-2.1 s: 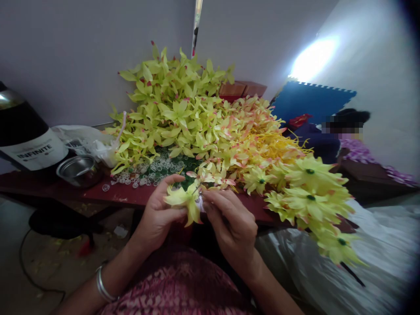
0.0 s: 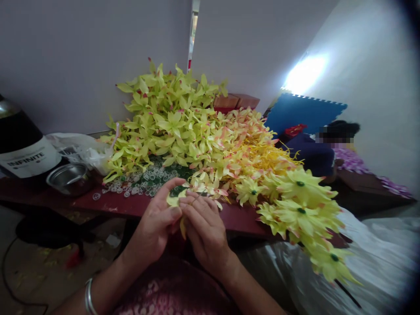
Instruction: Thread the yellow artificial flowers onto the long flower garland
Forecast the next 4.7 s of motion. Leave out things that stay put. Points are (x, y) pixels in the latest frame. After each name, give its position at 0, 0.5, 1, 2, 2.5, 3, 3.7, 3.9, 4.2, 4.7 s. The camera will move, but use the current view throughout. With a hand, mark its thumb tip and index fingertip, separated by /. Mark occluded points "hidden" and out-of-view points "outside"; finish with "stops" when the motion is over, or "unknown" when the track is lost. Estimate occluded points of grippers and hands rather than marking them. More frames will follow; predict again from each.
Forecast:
layered yellow artificial flower: (177, 205) (178, 206) (177, 208) (160, 206) (156, 207) (144, 200) stops
single yellow petal layer: hidden hidden hidden hidden hidden hidden (174, 158) (176, 153) (177, 154) (160, 184)
left hand: (183, 207)/(184, 182) (177, 184)/(185, 185) (186, 196)/(186, 188) (163, 196)/(161, 188) (157, 200)/(156, 193) (145, 196)/(144, 187) (144, 199)/(142, 181) (145, 198)/(142, 177) stops
right hand: (189, 222)/(177, 208) (188, 214)/(179, 195) (187, 217)/(178, 197) (174, 222)/(164, 213) (177, 216)/(166, 203) (200, 174)/(193, 168) (180, 162)/(180, 165) (181, 159)/(181, 162) (182, 155)/(184, 155) (163, 186)/(164, 191)

